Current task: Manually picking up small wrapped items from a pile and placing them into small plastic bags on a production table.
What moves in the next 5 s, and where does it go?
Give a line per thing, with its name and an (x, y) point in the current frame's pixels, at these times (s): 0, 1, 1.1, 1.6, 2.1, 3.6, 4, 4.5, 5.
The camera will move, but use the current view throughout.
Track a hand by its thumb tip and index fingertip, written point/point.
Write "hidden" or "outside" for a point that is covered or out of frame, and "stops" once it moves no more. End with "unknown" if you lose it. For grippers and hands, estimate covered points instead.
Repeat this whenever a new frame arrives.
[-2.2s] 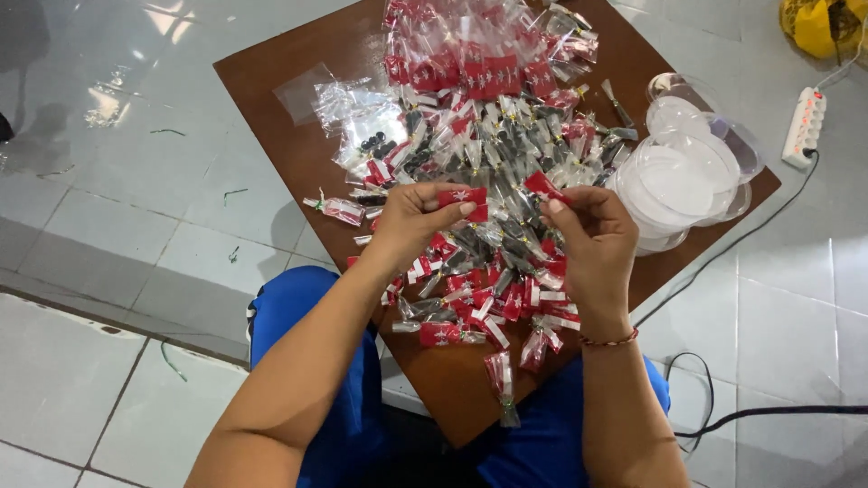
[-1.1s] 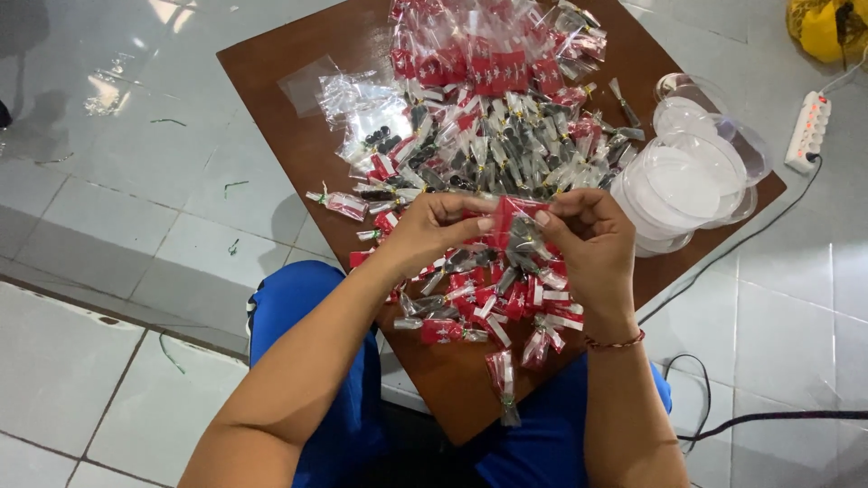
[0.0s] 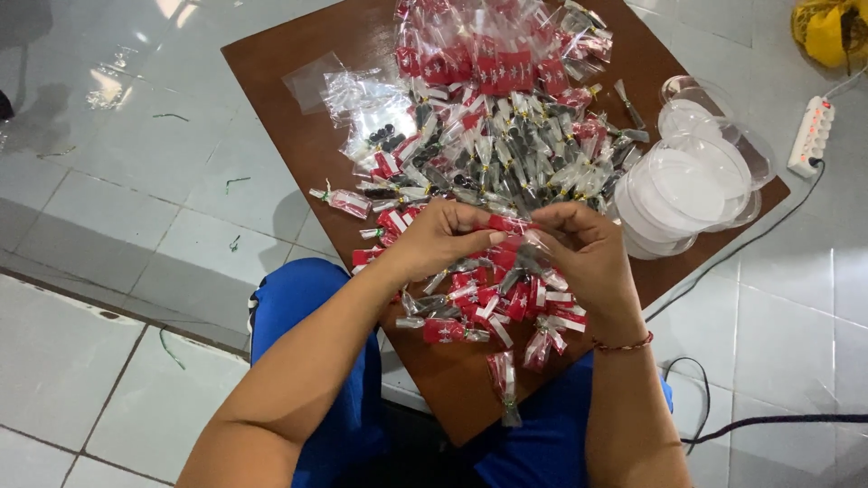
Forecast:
clear plastic bag with red label: (510, 241) (511, 245) (509, 245) (510, 246) (510, 245) (501, 208) (511, 220) (506, 215) (503, 217)
small red label packet: (509, 224) (505, 227) (504, 227) (503, 230) (504, 230) (494, 203) (514, 214) (507, 209) (504, 212)
left hand: (503, 243)/(510, 233) (504, 244)/(511, 239) (503, 244)/(511, 238) (516, 249)/(504, 259) (499, 247)/(499, 252) (495, 209)/(496, 198) (507, 225)/(497, 190) (511, 222)/(505, 205) (500, 222)/(498, 201)
right hand: (531, 235)/(534, 217) (527, 239)/(523, 232) (526, 239)/(522, 232) (516, 250)/(515, 242) (520, 245)/(516, 241) (513, 233)/(521, 224) (519, 231)/(522, 222) (513, 236)/(518, 233) (515, 231)/(514, 225)

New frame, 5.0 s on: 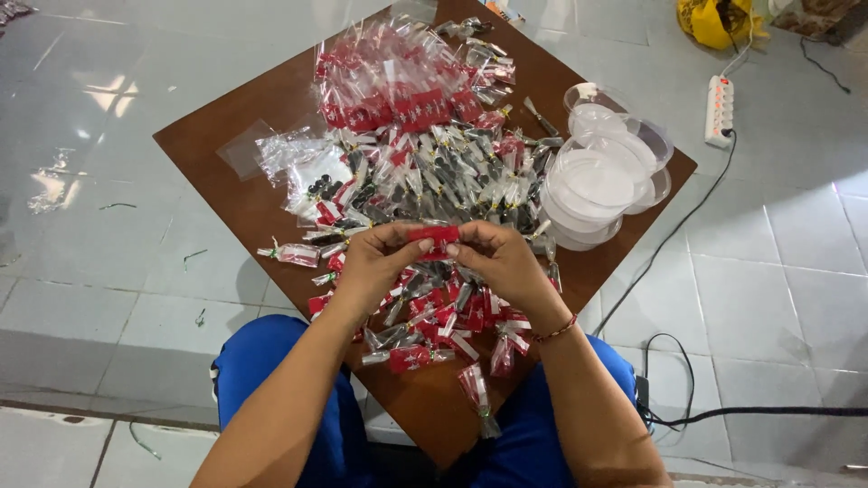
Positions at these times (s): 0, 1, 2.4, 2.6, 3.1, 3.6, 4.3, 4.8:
clear plastic bag with red label: (434, 240) (418, 224) hidden hidden hidden hidden hidden hidden
small red label packet: (434, 235) (417, 219) hidden hidden hidden hidden hidden hidden
small clear plastic bag: hidden hidden hidden hidden hidden hidden (264, 147) (284, 118)
left hand: (432, 245)/(427, 226) (409, 235)/(401, 224) (323, 113)/(335, 108) (283, 148)/(270, 129) (285, 170)/(290, 176) (320, 190)/(314, 183) (281, 165)/(272, 161) (277, 124)/(276, 117)
right hand: (448, 250)/(447, 244) (452, 259)/(451, 243) (443, 269)/(437, 258) (439, 272)/(433, 261) (435, 277)/(426, 266) (432, 281)/(424, 269) (427, 285)/(418, 273) (431, 274)/(426, 262)

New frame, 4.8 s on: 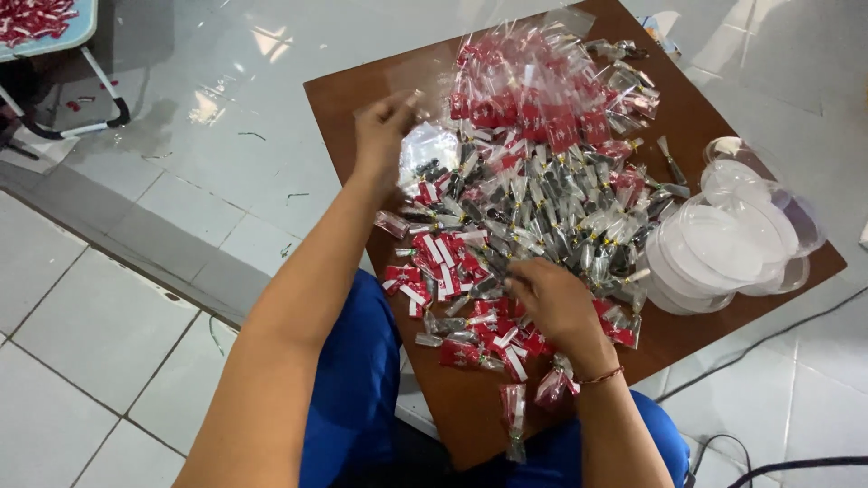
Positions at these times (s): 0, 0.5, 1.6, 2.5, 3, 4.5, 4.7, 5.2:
small clear plastic bag: (423, 95) (534, 247) (469, 194) (488, 223) (524, 247) (515, 274) (503, 283) (504, 282)
left hand: (416, 99)/(416, 93) (529, 271)/(527, 258) (462, 193)/(463, 195) (490, 211)/(496, 208) (509, 241)/(517, 236) (519, 244)/(510, 273) (514, 233)/(504, 273) (515, 233)/(495, 275)
right hand: (509, 281)/(507, 268) (558, 246)/(551, 242) (467, 302)/(465, 291) (503, 320)/(502, 302) (598, 241)/(610, 226) (491, 276)/(502, 291) (515, 268)/(520, 286) (502, 280)/(510, 295)

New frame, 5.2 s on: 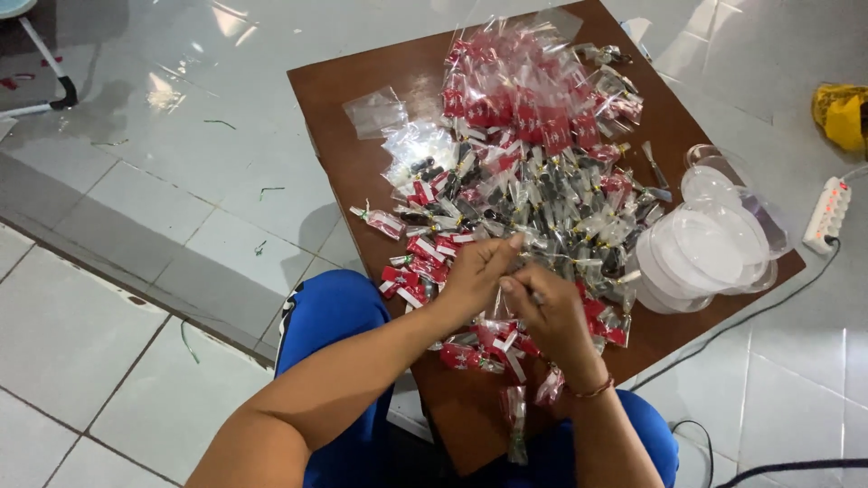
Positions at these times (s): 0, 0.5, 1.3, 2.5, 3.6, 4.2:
small clear plastic bag: (507, 285) (503, 281) (503, 286) (514, 280) (541, 264) (528, 267)
left hand: (522, 237)/(502, 279) (521, 228)/(499, 271) (524, 236)/(501, 277) (530, 247)/(511, 279) (527, 251)/(520, 260) (522, 243)/(512, 272)
right hand: (502, 282)/(509, 297) (516, 271)/(521, 289) (507, 284)/(513, 301) (513, 282)/(514, 295) (570, 247)/(559, 263) (538, 268)/(536, 291)

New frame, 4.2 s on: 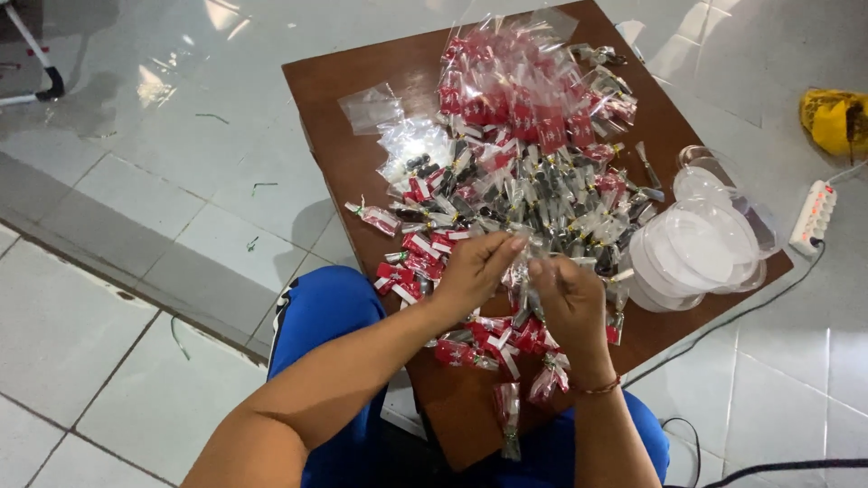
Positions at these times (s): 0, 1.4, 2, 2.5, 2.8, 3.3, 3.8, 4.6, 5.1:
small clear plastic bag: (525, 264) (535, 264) (525, 273) (523, 281) (521, 273) (512, 275) (522, 273) (525, 268) (514, 280)
left hand: (519, 240)/(509, 269) (524, 248)/(527, 267) (518, 254)/(517, 265) (523, 273)/(531, 271) (515, 254)/(527, 250) (513, 252)/(519, 250) (515, 254)/(519, 250) (513, 257)/(519, 245) (514, 268)/(519, 270)
right hand: (534, 265)/(532, 288) (561, 250)/(545, 280) (535, 265)/(543, 299) (517, 286)/(526, 291) (527, 267)/(522, 284) (523, 277)/(520, 286) (530, 271)/(527, 259) (538, 264)/(533, 267) (525, 281)/(521, 277)

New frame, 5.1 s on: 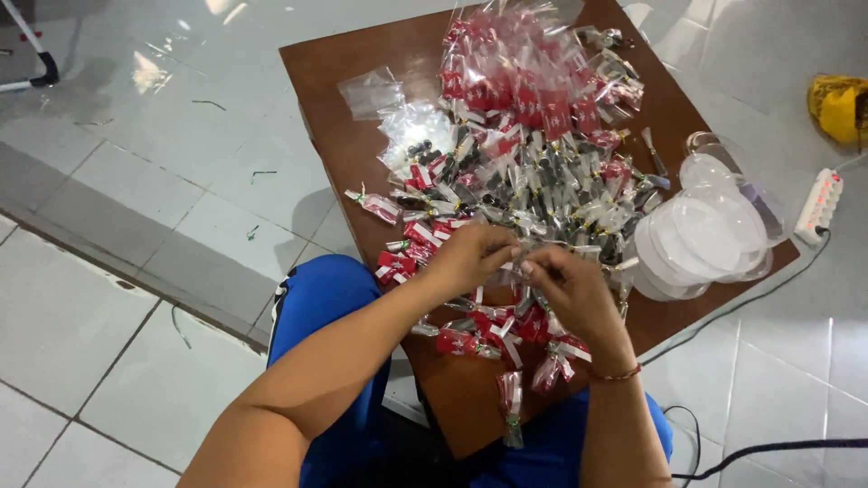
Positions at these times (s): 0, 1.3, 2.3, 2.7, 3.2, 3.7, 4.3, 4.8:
small clear plastic bag: (514, 267) (511, 227) (516, 236) (526, 239) (532, 247) (531, 258) (535, 248) (530, 249)
small red label packet: hidden hidden (568, 234) (551, 239) (540, 247) (534, 257) (533, 255) (525, 256)
left hand: (515, 255)/(519, 256) (508, 224)/(514, 205) (519, 247)/(529, 223) (518, 249)/(530, 226) (515, 255)/(531, 236) (525, 264)/(538, 249) (524, 264)/(531, 241) (526, 270)/(533, 245)
right hand: (525, 268)/(521, 264) (508, 259)/(507, 253) (570, 240)/(582, 231) (563, 243)/(562, 239) (550, 253)/(555, 248) (532, 269)/(541, 254) (546, 261)/(546, 256) (535, 264)/(546, 260)

